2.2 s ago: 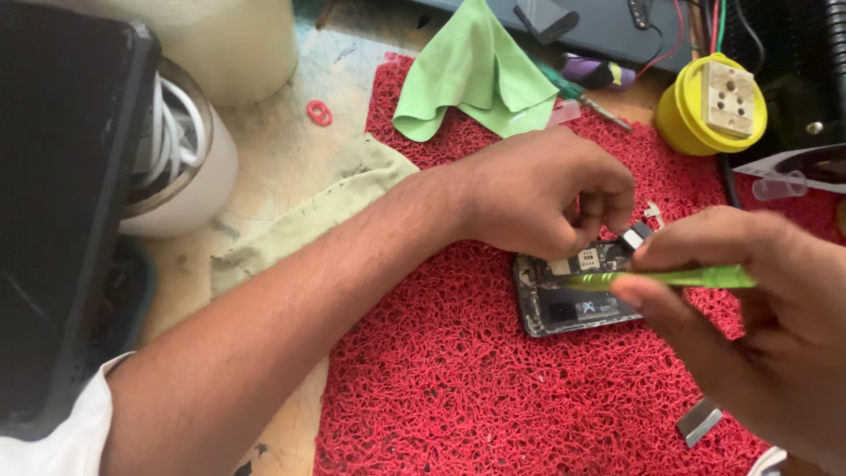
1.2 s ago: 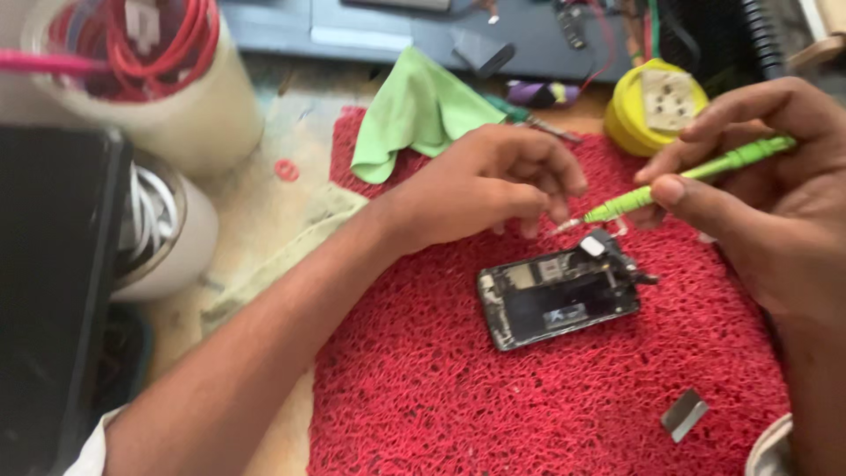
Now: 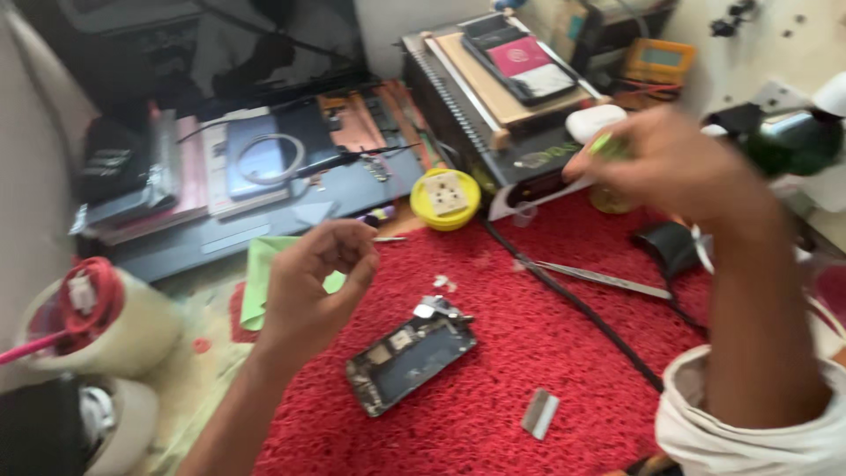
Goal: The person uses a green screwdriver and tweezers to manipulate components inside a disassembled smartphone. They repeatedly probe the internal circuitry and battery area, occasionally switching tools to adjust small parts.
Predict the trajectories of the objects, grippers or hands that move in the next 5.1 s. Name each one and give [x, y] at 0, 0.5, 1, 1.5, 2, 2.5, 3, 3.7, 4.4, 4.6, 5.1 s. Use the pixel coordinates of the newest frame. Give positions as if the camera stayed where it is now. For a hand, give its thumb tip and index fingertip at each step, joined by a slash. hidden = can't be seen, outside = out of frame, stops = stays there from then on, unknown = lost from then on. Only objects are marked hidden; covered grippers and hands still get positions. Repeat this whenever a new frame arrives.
green screwdriver: [601, 145] [531, 197] [487, 237] [490, 228] [475, 252] [398, 273] [384, 387] [436, 407] [499, 432] [514, 404] [437, 411]
disassembled smartphone: [411, 358] [411, 358] [411, 358] [411, 358] [411, 358] [411, 358] [395, 361] [408, 393] [408, 393] [412, 388] [401, 458]
small clear plastic cup: [525, 214] [505, 226] [483, 238] [460, 251] [446, 268] [373, 286] stops
left hand: [374, 261]/[373, 238] [456, 239]/[456, 209] [457, 252]/[450, 212] [447, 244]/[439, 211] [377, 220]/[377, 200] [369, 227]/[377, 218] [365, 231]/[373, 220] [365, 231]/[371, 224] [360, 225]/[363, 218] stops
right hand: [576, 165]/[587, 167] [504, 221]/[527, 206] [457, 272]/[453, 248] [458, 262]/[447, 237] [441, 281]/[437, 258] [373, 307]/[358, 256] [363, 434]/[351, 347] [483, 416]/[484, 372] [428, 431]/[466, 357] [383, 407]/[431, 319] [395, 410]/[405, 374]

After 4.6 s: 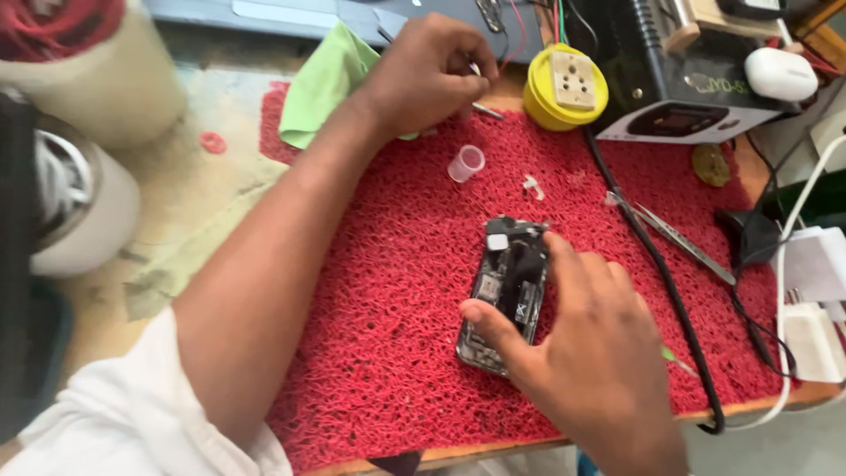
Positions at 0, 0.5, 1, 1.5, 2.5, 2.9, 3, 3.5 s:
green screwdriver: [668, 354] [651, 342] [616, 339] [574, 307] [566, 320] [557, 328] [560, 323] [573, 303]
disassembled smartphone: [504, 297] [452, 364] stops
right hand: [473, 309]/[558, 230] [577, 323]/[571, 283] [585, 343]/[609, 296] [555, 308]/[593, 222] [546, 310]/[596, 238] [546, 319]/[568, 298] [548, 324]/[559, 296] [558, 301]/[576, 295]

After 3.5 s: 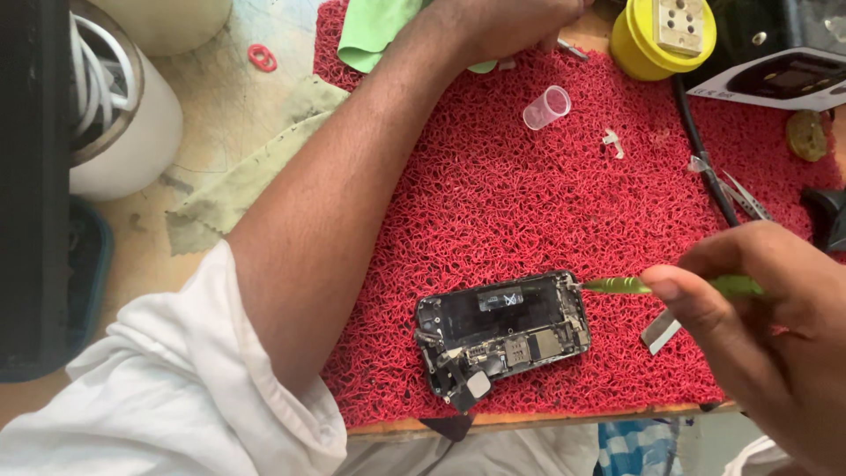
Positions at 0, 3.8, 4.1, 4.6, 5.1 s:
green screwdriver: [677, 286] [701, 275] [706, 215] [759, 166] [815, 12]
disassembled smartphone: [502, 332] [502, 332] [546, 293] [556, 290] [556, 290]
left hand: outside/[576, 15] outside/[582, 17] outside/[588, 22] outside [651, 15]/[659, 2]
right hand: [659, 281]/[680, 277] [672, 252]/[683, 208] [687, 198]/[705, 169] [750, 131]/[772, 99] outside

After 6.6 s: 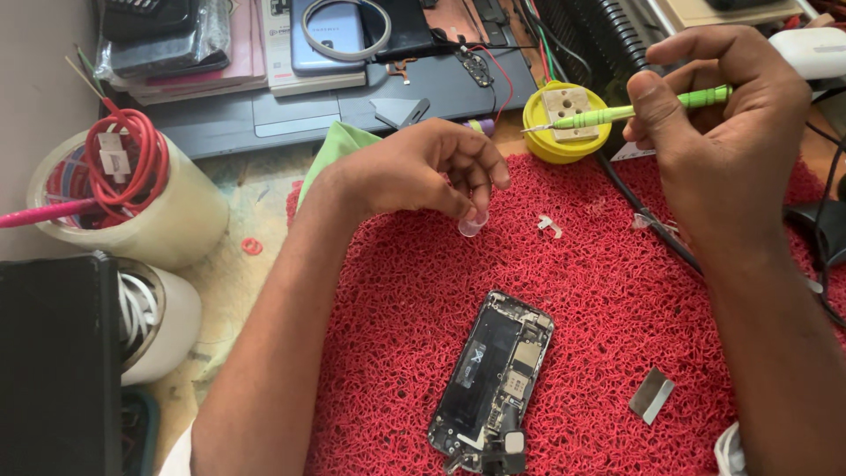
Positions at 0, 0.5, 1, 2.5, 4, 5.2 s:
green screwdriver: [629, 112] [629, 118] [582, 153] [552, 334] [583, 187] [571, 202]
small clear plastic cup: [473, 221] [474, 216] [501, 204] [503, 211] [490, 194] [490, 194]
left hand: [467, 217]/[500, 188] [473, 237]/[499, 209] [501, 222]/[516, 191] [493, 231]/[517, 198] [307, 156]/[401, 177] [475, 278]/[466, 246]
right hand: [637, 73]/[656, 66] [622, 93]/[672, 46] [559, 164]/[568, 99] [533, 351]/[519, 305] [588, 162]/[596, 111] [585, 181]/[591, 146]

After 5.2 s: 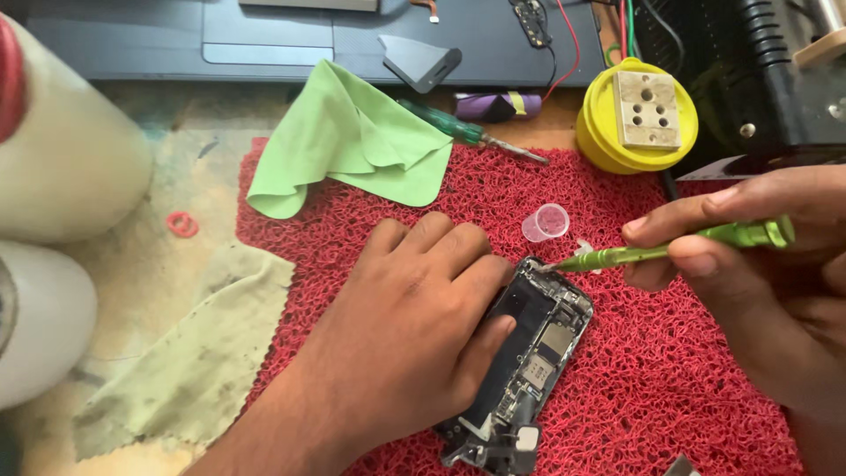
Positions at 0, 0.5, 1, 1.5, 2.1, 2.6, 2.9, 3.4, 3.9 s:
green screwdriver: [668, 250] [678, 228] [674, 236] [677, 241] [662, 223] [666, 226] [674, 231] [663, 221] [636, 229]
left hand: [503, 329]/[496, 280] [500, 329]/[487, 294] [498, 330]/[487, 296] [501, 325]/[491, 288] [507, 328]/[497, 288] [509, 325]/[503, 287] stops
right hand: [697, 225]/[725, 176] [703, 220]/[708, 160] [708, 214]/[674, 210] [723, 244]/[695, 227] [636, 194]/[643, 212] [609, 199]/[619, 208] [643, 240]/[652, 244] [615, 238]/[619, 230] [593, 241]/[590, 241]

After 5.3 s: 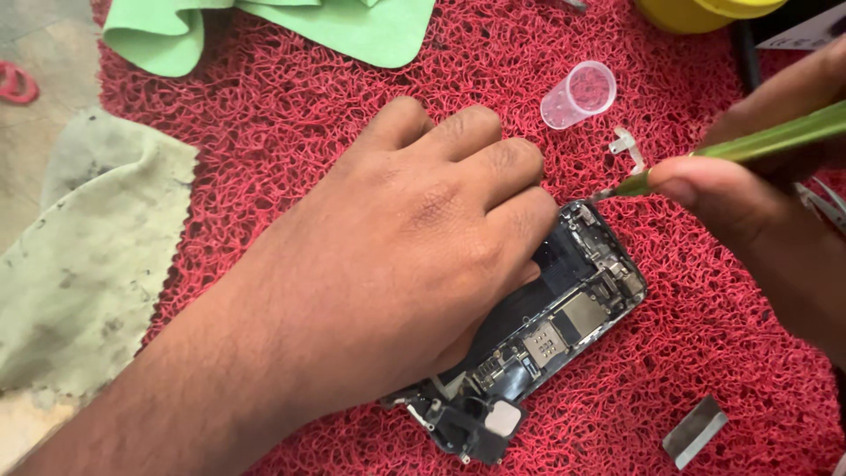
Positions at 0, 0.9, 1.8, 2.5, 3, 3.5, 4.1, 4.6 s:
green screwdriver: [740, 151] [747, 152] [736, 154] [743, 152] [745, 153] [761, 160] [810, 155] outside
disassembled smartphone: [526, 320] [524, 329] [518, 328] [522, 331] [521, 328] [520, 333] [516, 348] [552, 359]
left hand: [516, 290]/[510, 234] [518, 293]/[504, 240] [518, 290]/[511, 231] [517, 292]/[511, 235] [517, 286]/[507, 233] [518, 291]/[506, 240] [540, 305]/[526, 238] [618, 184]/[584, 173]
right hand: [656, 191]/[674, 184] [677, 155]/[701, 148] [669, 171]/[674, 157] [686, 167]/[682, 165] [694, 187]/[683, 183] [663, 185]/[699, 156] [734, 178]/[768, 145] outside

